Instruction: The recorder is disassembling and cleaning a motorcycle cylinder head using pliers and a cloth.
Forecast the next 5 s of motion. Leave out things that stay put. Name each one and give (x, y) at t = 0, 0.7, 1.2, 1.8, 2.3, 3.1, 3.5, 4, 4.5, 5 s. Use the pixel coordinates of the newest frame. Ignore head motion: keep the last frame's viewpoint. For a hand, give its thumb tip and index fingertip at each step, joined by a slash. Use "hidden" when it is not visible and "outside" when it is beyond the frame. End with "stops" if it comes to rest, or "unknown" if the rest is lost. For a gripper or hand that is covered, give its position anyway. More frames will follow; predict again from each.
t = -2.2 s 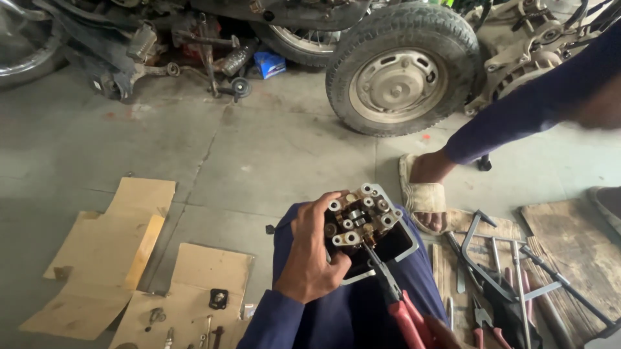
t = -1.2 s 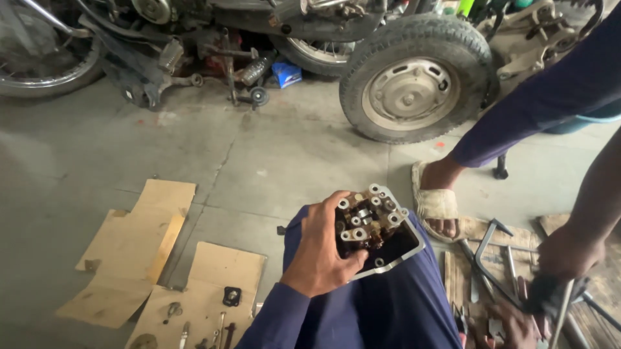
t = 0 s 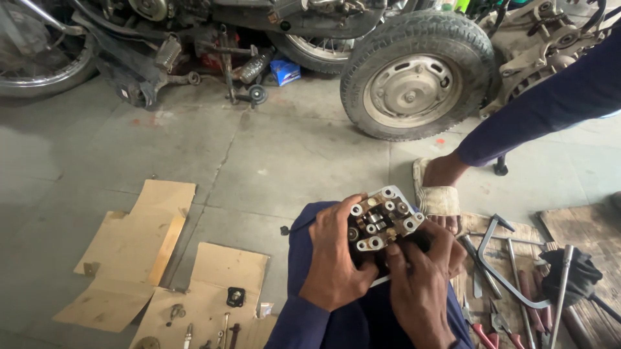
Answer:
aluminium motorcycle cylinder head: (382, 231) (382, 227) (382, 228) (390, 238) (397, 242) (401, 257) (400, 258) (388, 239) stops
grey-white cleaning cloth: hidden hidden hidden hidden hidden hidden hidden hidden (474, 312) (508, 293)
left hand: (368, 260)/(358, 195) (369, 257)/(357, 196) (368, 260)/(357, 197) (375, 267)/(364, 203) (382, 277)/(373, 212) (387, 299)/(376, 231) (389, 295)/(373, 228) (325, 284)/(325, 212) (389, 281)/(375, 241) (405, 322)/(344, 239)
right hand: (391, 251)/(397, 245) (388, 250)/(393, 245) (392, 251)/(396, 247) (396, 265)/(404, 252) (408, 267)/(409, 258) (412, 282)/(414, 270) (408, 284)/(413, 272) unknown

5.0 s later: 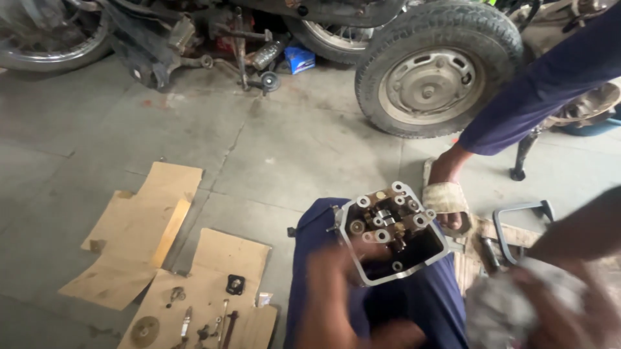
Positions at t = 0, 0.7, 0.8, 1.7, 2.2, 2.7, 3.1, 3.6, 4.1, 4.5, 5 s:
aluminium motorcycle cylinder head: (390, 233) (461, 291) (466, 295) (403, 275) (402, 249) (402, 249) (408, 236) (322, 208) (315, 222) (301, 210) (286, 236)
grey-white cleaning cloth: (519, 305) hidden hidden (448, 348) (535, 348) (506, 324) outside (472, 240) (330, 310) (305, 238) outside
left hand: (410, 323)/(353, 233) (403, 317)/(430, 301) (406, 346)/(442, 312) (377, 332)/(365, 224) outside/(384, 340) outside (406, 279)/(375, 184) (288, 221)/(310, 199) (272, 234)/(305, 219) (261, 240)/(292, 226) (242, 254)/(271, 221)
right hand: (463, 286)/(448, 265) (447, 311)/(477, 282) (454, 333)/(477, 309) (425, 322)/(444, 268) (459, 329)/(487, 292) (517, 316)/(515, 307) outside (467, 249)/(493, 228) (353, 308)/(339, 286) (317, 271)/(313, 243) outside

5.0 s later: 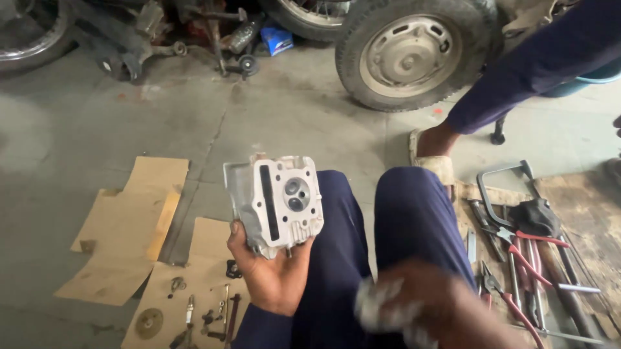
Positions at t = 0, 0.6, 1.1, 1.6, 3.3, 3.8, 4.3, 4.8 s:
aluminium motorcycle cylinder head: (276, 204) (280, 210) (281, 212) (288, 202) (352, 196) (352, 196) (381, 161) (363, 140)
grey-white cleaning cloth: (383, 308) (346, 246) (338, 200) (354, 206) (356, 266) (399, 271) (399, 251) (369, 215)
left hand: (233, 225)/(258, 191) (251, 235)/(268, 198) (251, 240)/(269, 203) (251, 235)/(269, 201) (355, 285)/(347, 275) (332, 270)/(267, 196) (379, 200)/(336, 135) (344, 134)/(357, 140)
right hand: (403, 342)/(385, 337) (356, 260)/(343, 249) (341, 199)/(333, 193) (360, 225)/(353, 208) unknown

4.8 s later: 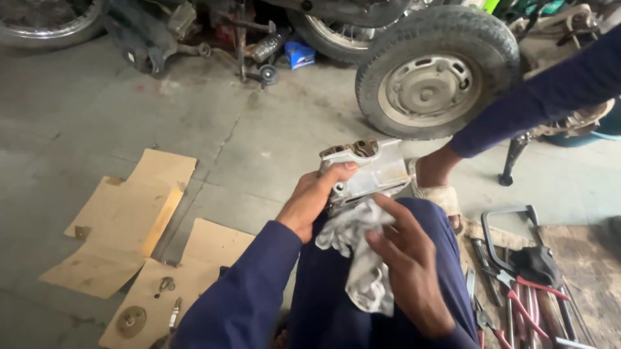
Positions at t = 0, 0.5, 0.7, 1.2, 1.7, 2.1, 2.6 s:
aluminium motorcycle cylinder head: (367, 174) (372, 174) (374, 174) (378, 175) (382, 177) (379, 171) (371, 178)
grey-white cleaning cloth: (361, 250) (373, 241) (364, 239) (363, 236) (375, 240) (389, 245) (373, 234)
left hand: (349, 169)/(360, 175) (362, 168)/(367, 178) (366, 170)/(370, 175) (381, 175)/(373, 171) (389, 179)/(377, 173) (373, 165)/(373, 169) (360, 158)/(366, 182)
right hand: (367, 243)/(375, 206) (400, 205)/(397, 199) (390, 203)/(387, 198) (377, 244)/(389, 192) (400, 243)/(394, 201) (407, 290)/(409, 280) (398, 242)/(403, 232)

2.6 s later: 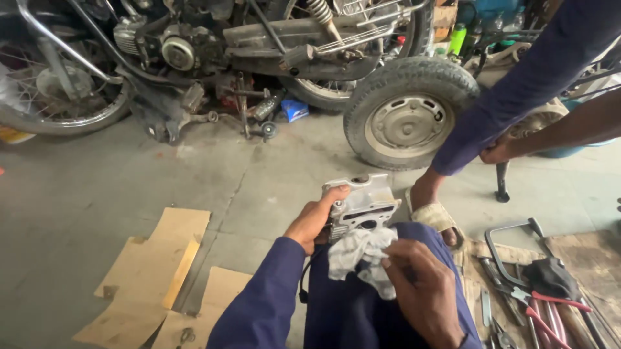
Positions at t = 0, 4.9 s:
aluminium motorcycle cylinder head: (361, 206) (420, 295)
grey-white cleaning cloth: (363, 256) outside
left hand: (344, 189)/(355, 210) outside
right hand: (385, 260)/(388, 250) outside

